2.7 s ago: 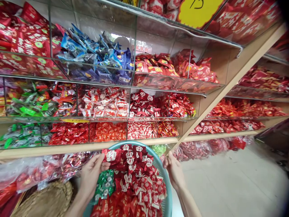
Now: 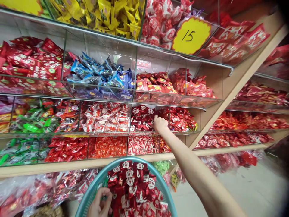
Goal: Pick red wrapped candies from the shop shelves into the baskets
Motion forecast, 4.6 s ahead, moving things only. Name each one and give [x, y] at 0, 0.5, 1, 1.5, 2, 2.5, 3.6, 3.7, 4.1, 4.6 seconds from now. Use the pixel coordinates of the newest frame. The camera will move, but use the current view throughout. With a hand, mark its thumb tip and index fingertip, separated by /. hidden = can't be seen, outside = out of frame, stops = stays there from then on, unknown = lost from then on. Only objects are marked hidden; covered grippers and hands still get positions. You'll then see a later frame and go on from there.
dark red candy with white emblem: [154, 120] [154, 119] [149, 132] [130, 188] [124, 183] [126, 186] [131, 187] [131, 188] [134, 189] [125, 195]
right hand: [155, 124]/[157, 119] [156, 128]/[155, 119] [149, 135]/[149, 125] [131, 201]/[129, 180] [136, 176]/[132, 178] [134, 180]/[133, 183] [140, 184]/[138, 184] [140, 186]/[138, 183] [142, 189]/[142, 189] [139, 195]/[141, 185]

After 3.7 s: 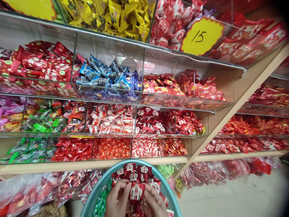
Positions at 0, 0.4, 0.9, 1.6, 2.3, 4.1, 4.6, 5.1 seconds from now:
dark red candy with white emblem: hidden hidden hidden [120, 190] [106, 202] hidden hidden hidden
dark red candy with white emblem: [136, 192] [139, 193] [129, 199] [130, 207] [130, 207] hidden hidden hidden
left hand: [130, 186]/[130, 191] [134, 188]/[133, 195] [125, 194]/[121, 201] [117, 187]/[114, 187] [100, 207]/[96, 207] unknown
right hand: [146, 191]/[143, 187] [147, 194]/[147, 194] [144, 201]/[145, 189] [164, 197]/[163, 207] [144, 200]/[140, 203] [156, 130]/[157, 125] [161, 122]/[160, 122] [164, 122]/[165, 125]

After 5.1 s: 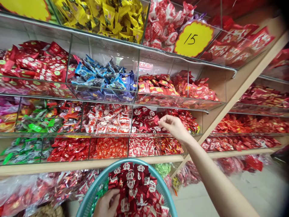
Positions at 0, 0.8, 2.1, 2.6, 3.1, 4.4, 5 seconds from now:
dark red candy with white emblem: [156, 121] [126, 170] [127, 185] [130, 193] outside [121, 198] [123, 195]
left hand: [122, 191]/[123, 191] [123, 169]/[123, 160] [124, 175]/[127, 177] [126, 181]/[127, 177] [115, 216]/[117, 212] [117, 194]/[116, 192] [111, 191]/[107, 205]
right hand: [159, 122]/[160, 125] [142, 169]/[137, 162] [134, 188]/[132, 177] [129, 194]/[128, 190] [125, 209]/outside [135, 195]/[129, 187] [149, 164]/[141, 158]

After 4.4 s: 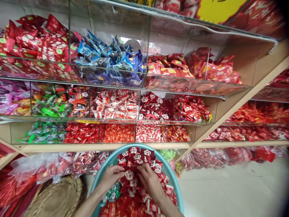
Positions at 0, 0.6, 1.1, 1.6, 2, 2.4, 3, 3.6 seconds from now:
dark red candy with white emblem: hidden hidden [149, 100] [152, 102] [143, 142] [137, 162] [139, 178] [132, 162]
left hand: [126, 172]/[124, 170] [121, 169]/[118, 180] unknown
right hand: [142, 174]/[136, 166] [156, 148]/[148, 142] [144, 102]/[147, 94] [154, 107]/[156, 100] [144, 152]/[148, 141] [142, 166]/[138, 165] [147, 175]/[145, 176] [169, 175]/[167, 170]

